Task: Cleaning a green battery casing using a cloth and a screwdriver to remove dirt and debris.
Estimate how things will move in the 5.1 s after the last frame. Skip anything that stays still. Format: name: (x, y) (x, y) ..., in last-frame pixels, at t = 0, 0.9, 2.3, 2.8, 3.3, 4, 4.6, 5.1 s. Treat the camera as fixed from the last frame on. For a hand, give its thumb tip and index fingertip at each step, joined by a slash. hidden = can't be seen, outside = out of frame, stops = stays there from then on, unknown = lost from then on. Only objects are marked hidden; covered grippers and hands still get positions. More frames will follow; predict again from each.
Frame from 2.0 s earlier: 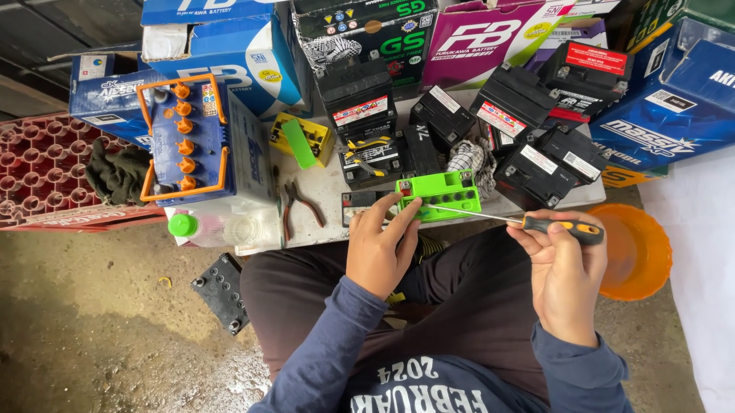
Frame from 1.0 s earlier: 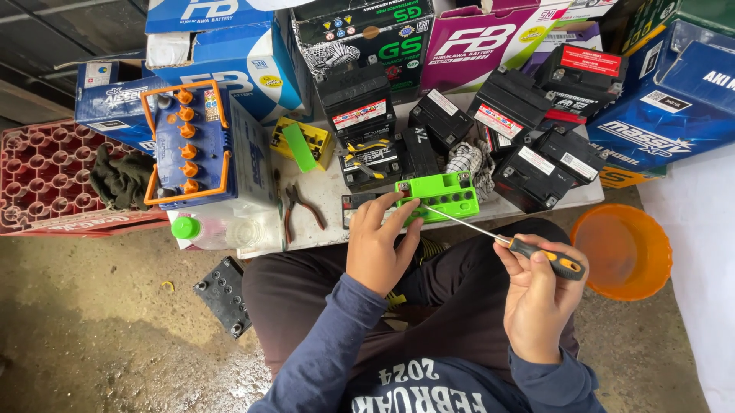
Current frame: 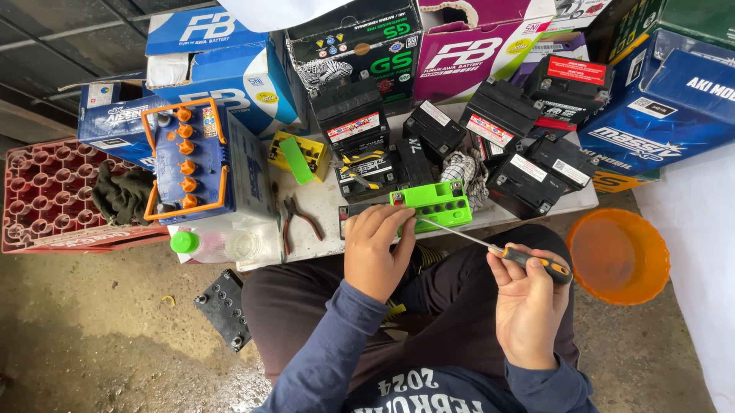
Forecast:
screwdriver with black and orange handle: (505, 252) (497, 251) (519, 251) (527, 234) (540, 204) (537, 213) (532, 222) (522, 226)
left hand: (411, 223)/(410, 210) (349, 239)/(344, 215) (405, 234)/(398, 209) (420, 234)/(427, 209) (423, 231)/(431, 209) (422, 230)/(429, 208) stops
right hand: (533, 265)/(541, 254) (520, 263)/(533, 249) (538, 266)/(560, 254) (543, 243)/(567, 230) (572, 209)/(583, 190) (570, 214)/(579, 200) (566, 221)/(574, 221) (555, 227)/(557, 226)

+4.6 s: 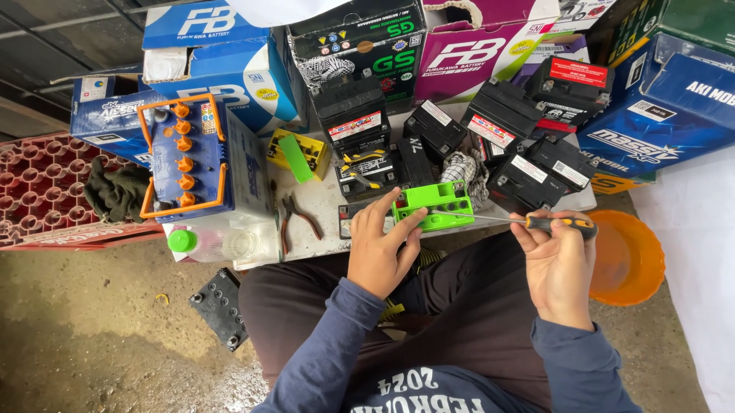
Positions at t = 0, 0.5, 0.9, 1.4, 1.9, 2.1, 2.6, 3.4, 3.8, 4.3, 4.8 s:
screwdriver with black and orange handle: (525, 221) (514, 225) (507, 228) (501, 232) (493, 236) (497, 236) (497, 240) stops
left hand: (416, 229)/(425, 209) (413, 230)/(422, 211) (412, 230)/(420, 211) (414, 230)/(415, 221) (383, 233)/(383, 231) (345, 232)/(348, 226) (343, 236)/(344, 218) (351, 237)/(352, 217) (355, 232)/(360, 219) (351, 233)/(359, 223) (303, 220)/(303, 209)
right hand: (558, 220)/(565, 220) (547, 226)/(549, 225) (540, 228)/(541, 229) (536, 232)/(537, 232) (526, 235)/(529, 233) (530, 235)/(535, 232) (526, 245)/(533, 234) stops

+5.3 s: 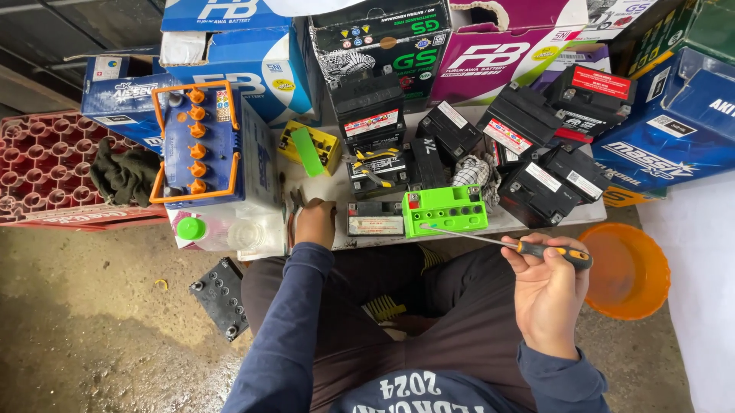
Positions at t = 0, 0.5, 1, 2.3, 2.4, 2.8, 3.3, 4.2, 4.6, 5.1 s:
screwdriver with black and orange handle: (516, 245) (518, 245) (545, 246) (571, 224) (569, 224) (566, 227) (560, 229) (554, 230) (550, 231) (546, 231)
small black rubber cap: hidden (335, 206) hidden (352, 197) stops
left hand: (330, 214)/(334, 205) (334, 215)/(331, 194) (352, 203)/(346, 183) (449, 232)/(457, 209) (449, 233)/(457, 210) (449, 231)/(457, 206) (448, 232)/(458, 206) (448, 233)/(455, 206) (449, 232)/(455, 206) (450, 226)/(459, 201)
right hand: (550, 253)/(557, 242) (551, 252)/(559, 242) (577, 260)/(593, 246) (608, 232)/(626, 213) (607, 231)/(625, 213) (605, 234)/(620, 220) (599, 237)/(610, 224) (592, 241)/(604, 229) (587, 240)/(598, 232) (585, 236)/(591, 237)

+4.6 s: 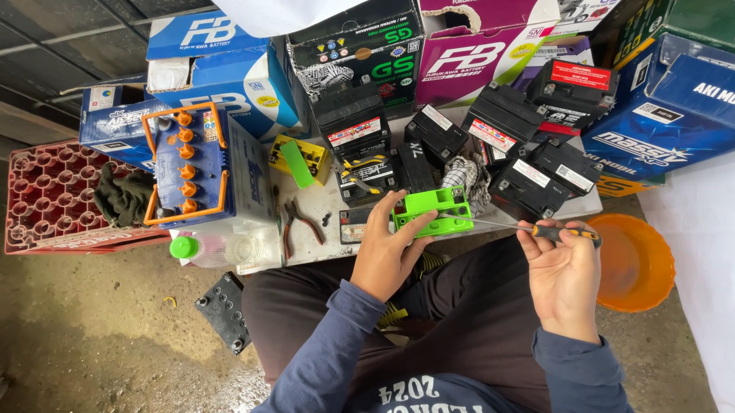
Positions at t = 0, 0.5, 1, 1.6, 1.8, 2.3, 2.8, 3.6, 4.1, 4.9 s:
screwdriver with black and orange handle: (528, 229) (525, 230) (521, 232) (506, 232) (499, 236) (493, 237) (500, 236) (516, 240) (553, 244) (555, 210)
left hand: (430, 239)/(433, 214) (430, 233)/(435, 209) (428, 233)/(433, 208) (412, 232)/(412, 214) (407, 231)/(405, 226) (363, 223)/(356, 213) (324, 235)/(314, 211) (318, 232)/(309, 210) (398, 225)/(388, 198) (431, 232)/(443, 210)
right hand: (564, 236)/(573, 226) (562, 232)/(568, 232) (556, 235)/(561, 235) (545, 235)/(550, 232) (539, 237)/(544, 234) (529, 237)/(536, 232) (537, 239)/(545, 235) (553, 244)/(564, 240) (574, 253)/(612, 248) (590, 220)/(615, 193)

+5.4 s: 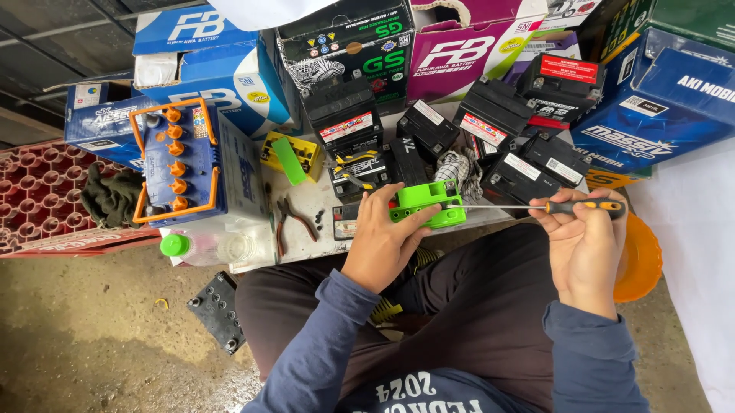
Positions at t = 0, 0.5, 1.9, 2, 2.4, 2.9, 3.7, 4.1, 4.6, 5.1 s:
screwdriver with black and orange handle: (542, 208) (539, 214) (543, 226) (542, 226) (538, 225) (526, 223) (494, 232) (522, 225) (532, 227) (546, 228)
left hand: (424, 228)/(436, 205) (424, 228)/(436, 204) (423, 230)/(430, 207) (423, 230)/(431, 206) (424, 230)/(431, 207) (427, 231)/(433, 204) (390, 232)/(385, 222) (311, 232)/(300, 208) (317, 236)/(313, 204) (319, 219)/(314, 200)
right hand: (582, 210)/(597, 193) (576, 218)/(591, 204) (574, 236)/(599, 220) (573, 236)/(598, 220) (571, 234)/(594, 218) (558, 231)/(572, 223) (531, 230)/(541, 223) (556, 235)/(578, 219) (564, 239)/(589, 224) (579, 236)/(612, 226)

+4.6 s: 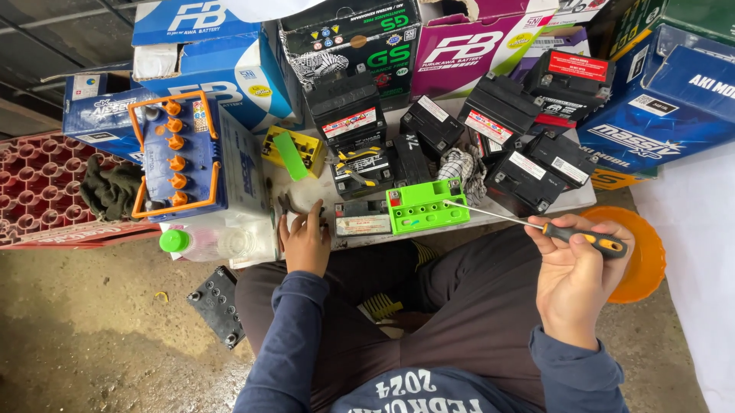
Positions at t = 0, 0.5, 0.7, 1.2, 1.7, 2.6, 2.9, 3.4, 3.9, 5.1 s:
screwdriver with black and orange handle: (542, 228) (557, 230) (568, 231) (545, 223) (536, 207) (538, 233) (553, 232) (557, 227) (549, 227) (526, 223)
left hand: (322, 232)/(319, 201) (325, 216)/(320, 196) (372, 214)/(364, 189) (438, 226)/(441, 202) (437, 227)/(447, 200) (436, 224)/(448, 198) (437, 224)/(449, 197) (436, 224)/(448, 198) (434, 223)/(447, 198) (430, 220)/(432, 197)
right hand: (574, 241)/(601, 226) (591, 239)/(626, 229) (594, 241)/(640, 236) (557, 232)/(602, 221) (552, 211)/(592, 194) (553, 238)/(597, 236) (573, 235)/(620, 233) (586, 237)/(622, 226) (580, 236)/(606, 225) (564, 226)/(579, 226)

